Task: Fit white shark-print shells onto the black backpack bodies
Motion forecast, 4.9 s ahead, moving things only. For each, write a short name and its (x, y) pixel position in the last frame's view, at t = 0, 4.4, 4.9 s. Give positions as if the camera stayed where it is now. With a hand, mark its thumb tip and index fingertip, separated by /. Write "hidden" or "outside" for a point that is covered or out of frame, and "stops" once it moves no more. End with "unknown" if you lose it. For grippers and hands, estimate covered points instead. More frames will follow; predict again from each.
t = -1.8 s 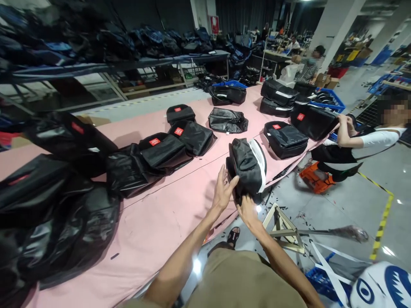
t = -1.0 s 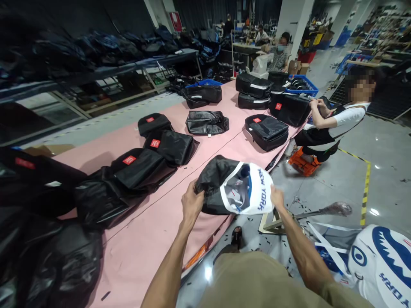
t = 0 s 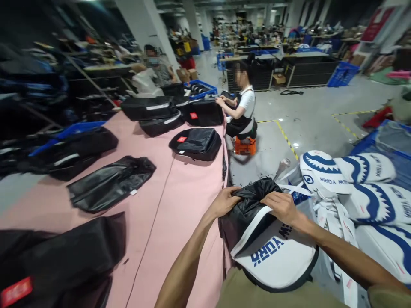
white shark-print backpack with black lining: (266, 235) (277, 169) (274, 177)
right hand: (262, 209)/(258, 204) (265, 189)/(278, 193) (298, 131)/(295, 144)

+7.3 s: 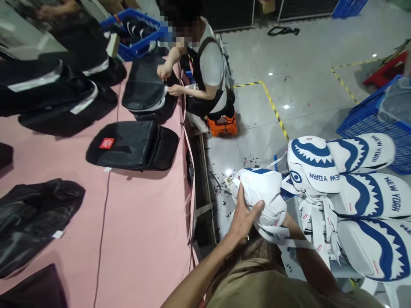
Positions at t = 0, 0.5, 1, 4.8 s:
white shark-print backpack with black lining: (262, 201) (259, 200) (266, 211) hidden
black inside-out backpack with red label: (132, 145) (132, 145) (132, 145) (100, 169)
left hand: (254, 202)/(240, 184) (232, 201)/(231, 183) (241, 214)/(239, 193) (142, 177)/(139, 178)

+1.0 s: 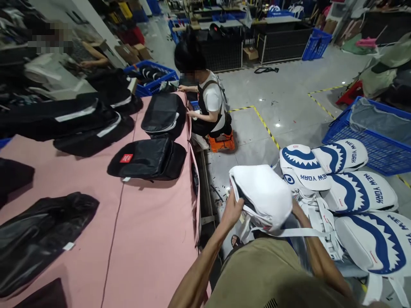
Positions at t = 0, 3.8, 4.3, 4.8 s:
black inside-out backpack with red label: (148, 159) (129, 172) (148, 258) outside
left hand: (242, 199)/(240, 185) (158, 183)/(153, 185) (192, 258)/(186, 252) outside

